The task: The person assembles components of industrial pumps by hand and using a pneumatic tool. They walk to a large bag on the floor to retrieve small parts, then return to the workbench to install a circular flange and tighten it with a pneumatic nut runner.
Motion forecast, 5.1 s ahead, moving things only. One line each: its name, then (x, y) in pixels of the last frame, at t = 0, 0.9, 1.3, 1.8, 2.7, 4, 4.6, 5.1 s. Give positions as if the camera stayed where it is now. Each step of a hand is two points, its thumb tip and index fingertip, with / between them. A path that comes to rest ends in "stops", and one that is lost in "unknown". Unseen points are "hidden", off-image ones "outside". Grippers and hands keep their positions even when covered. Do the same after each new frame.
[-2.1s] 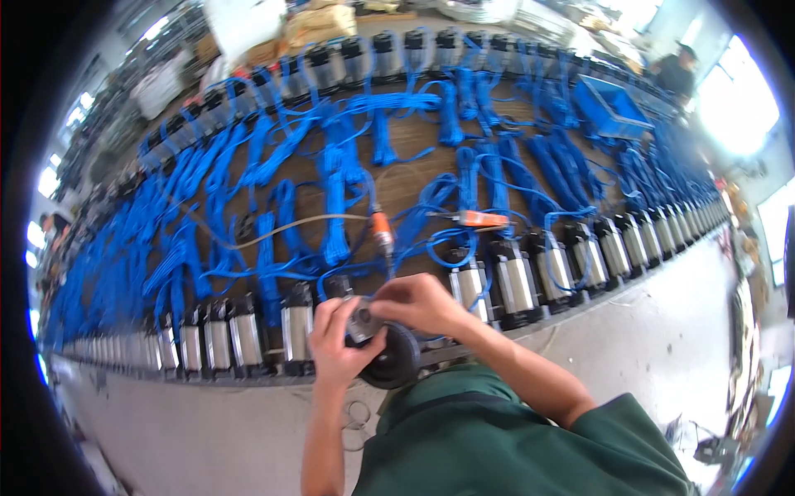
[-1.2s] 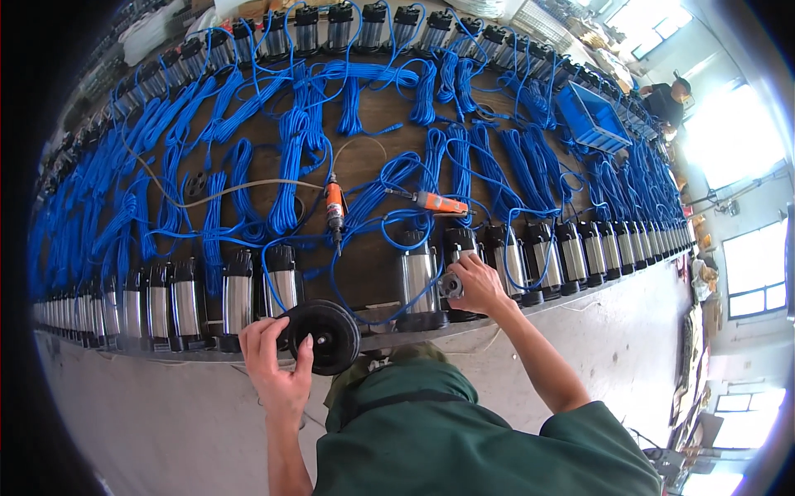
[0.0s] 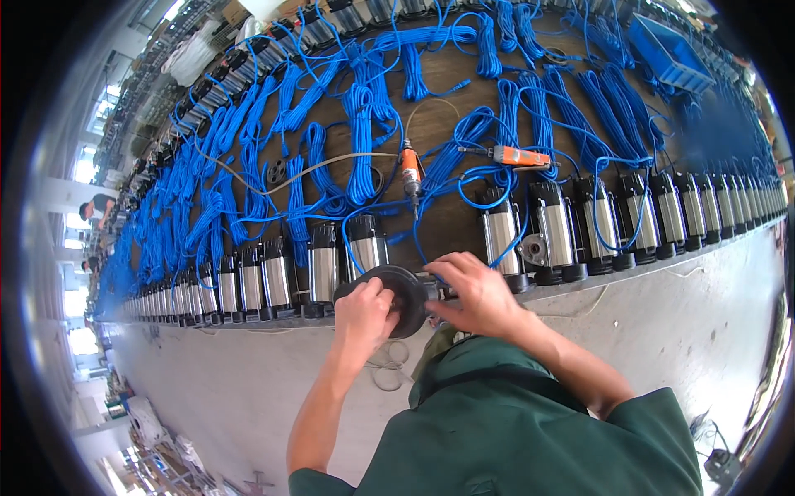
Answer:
small black ring seal: hidden hidden (382, 311) (327, 290) (323, 366) hidden hidden hidden
left hand: (393, 312)/(388, 303) (387, 319)/(384, 305) (383, 320)/(382, 306) (328, 302)/(324, 278) (331, 365)/(314, 360) (499, 478)/(504, 484) (344, 477)/(342, 479) outside
right hand: (433, 301)/(430, 267) (403, 306)/(406, 274) (399, 305)/(402, 274) (402, 300)/(407, 277) (384, 301)/(391, 270) (392, 438)/(400, 425) (337, 431)/(336, 424) (306, 422)/(308, 418)

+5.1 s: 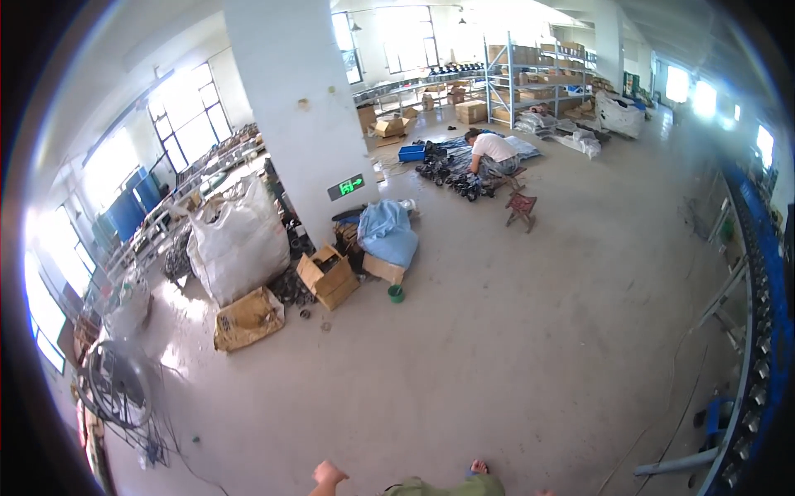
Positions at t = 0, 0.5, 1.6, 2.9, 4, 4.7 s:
light blue woven sack: (386, 232) (386, 232) (386, 232) (386, 202) stops
left hand: (347, 477)/(333, 472) (384, 374)/(376, 376) (390, 239)/(389, 244) (398, 199)/(394, 201) (395, 210)/(391, 210) (397, 209)/(393, 208)
right hand: (535, 487)/(534, 488) (540, 394)/(541, 400) (389, 235)/(392, 237) (399, 198)/(399, 202) (397, 204)/(396, 203) (394, 203)/(395, 202)

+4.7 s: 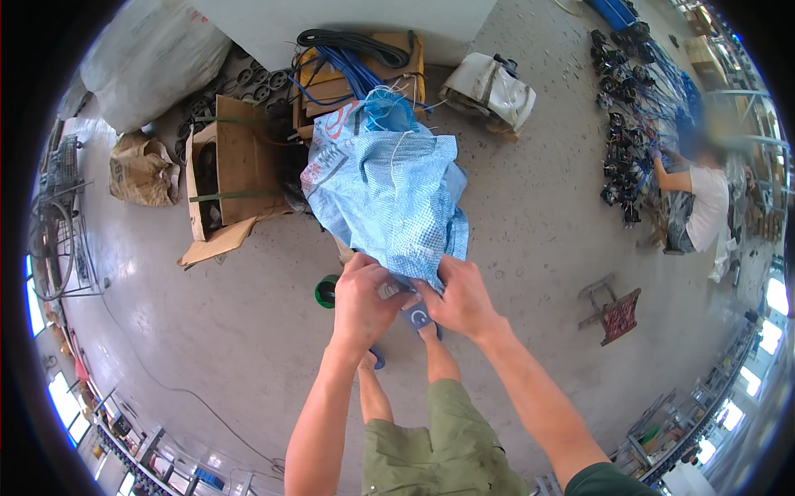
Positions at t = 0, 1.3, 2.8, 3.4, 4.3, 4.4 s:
small black ring seal: hidden (400, 286) hidden hidden hidden (376, 281)
left hand: (405, 296)/(399, 278) (403, 302)/(396, 278) (385, 279)/(385, 275) (384, 278)/(388, 269) (371, 302)/(372, 284) (373, 297)/(368, 283)
right hand: (413, 280)/(422, 271) (459, 257)/(441, 253) (413, 259)/(412, 268) (408, 246)/(397, 254) (396, 292)/(384, 268) (395, 276)/(387, 251)

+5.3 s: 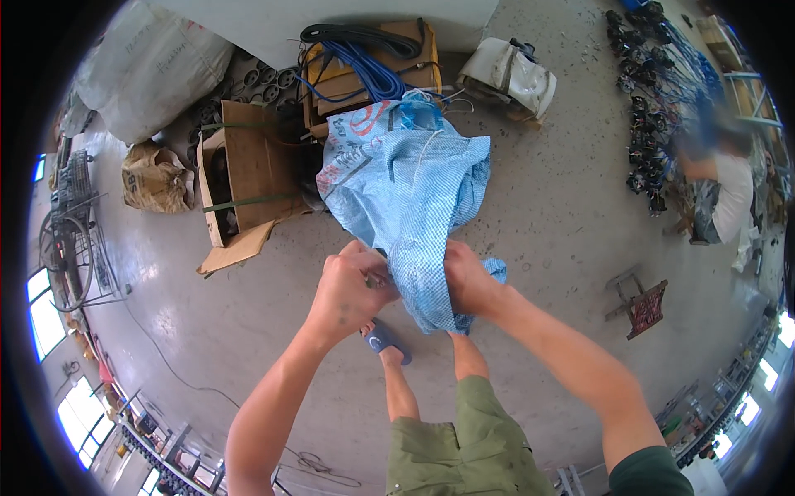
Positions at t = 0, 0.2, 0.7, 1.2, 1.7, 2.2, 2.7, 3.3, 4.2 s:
small black ring seal: hidden hidden hidden (353, 326) hidden outside outside outside outside
light blue woven sack: (407, 196) (406, 195) (410, 204) (428, 189) (416, 192) (416, 192) hidden hidden hidden
left hand: (392, 293)/(394, 274) (391, 289)/(390, 278) (407, 305)/(409, 295) (363, 340)/(347, 320) unknown
right hand: (414, 286)/(406, 272) (409, 283)/(409, 270) (421, 270)/(412, 262) (517, 214)/(506, 208) (527, 342)/(530, 340) outside outside outside outside

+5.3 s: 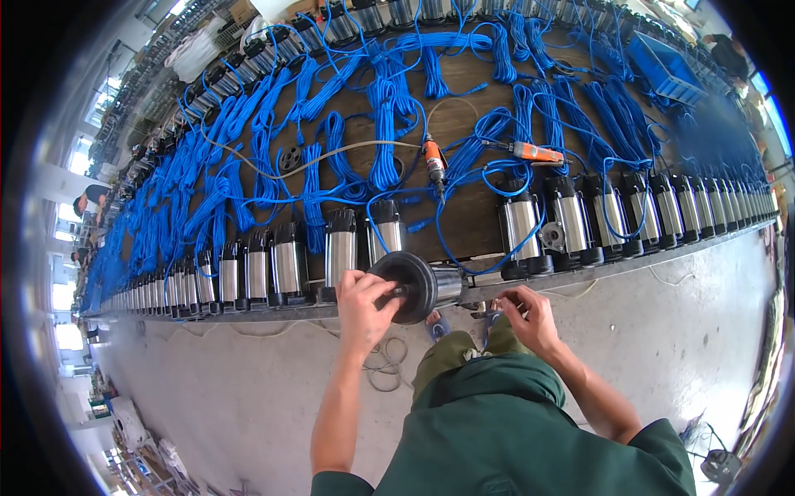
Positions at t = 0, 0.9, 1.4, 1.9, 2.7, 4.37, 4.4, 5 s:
round gray metal flange: (551, 236) (551, 236) (547, 237) (549, 232) (522, 241) (465, 218) stops
left hand: (398, 300)/(392, 284) (394, 298)/(408, 280) (397, 291)/(407, 275) (390, 294)/(392, 288) (515, 284)/(497, 232) (393, 267)/(393, 257) (390, 273)/(391, 263) (388, 311)/(392, 300)
right hand: (503, 302)/(502, 298) (516, 264)/(516, 257) (552, 254)/(548, 221) (553, 247)/(549, 223) (530, 262)/(506, 206) (466, 221)/(462, 211) (468, 218)/(464, 208) (467, 230)/(465, 198)

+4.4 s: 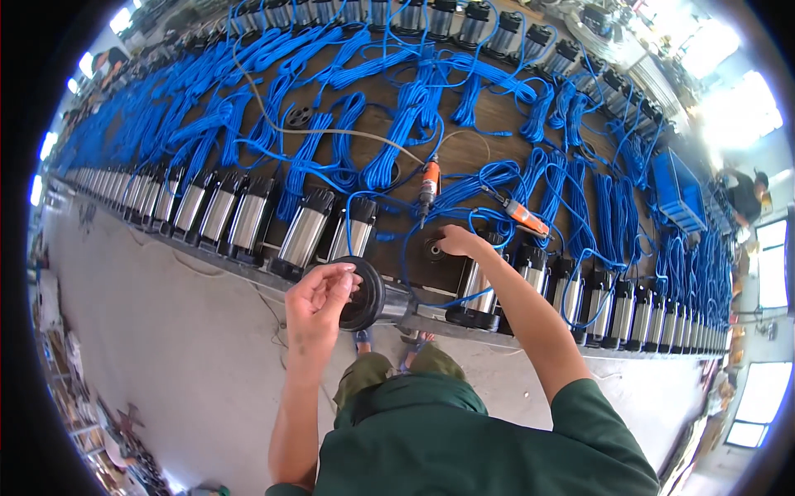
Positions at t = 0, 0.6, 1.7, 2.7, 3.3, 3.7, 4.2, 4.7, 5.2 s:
round gray metal flange: (434, 247) (434, 242) (370, 351) (381, 352) (362, 343) (356, 347) (338, 347) (368, 373) (304, 301)
left hand: (348, 278)/(352, 268) (331, 312)/(339, 302) (307, 343)/(356, 285) (330, 360)/(357, 296) (313, 353)/(343, 289) (305, 352)/(344, 298) (292, 348)/(332, 296) (361, 391)/(357, 336) (314, 322)/(304, 277)
right hand: (435, 248)/(435, 236) (429, 259)/(440, 228) (410, 405)/(436, 369) (390, 386)/(383, 359) (370, 408)/(399, 410) (358, 398)/(384, 406) (354, 405)/(381, 409) (433, 321)/(426, 296) (435, 312)/(433, 301)

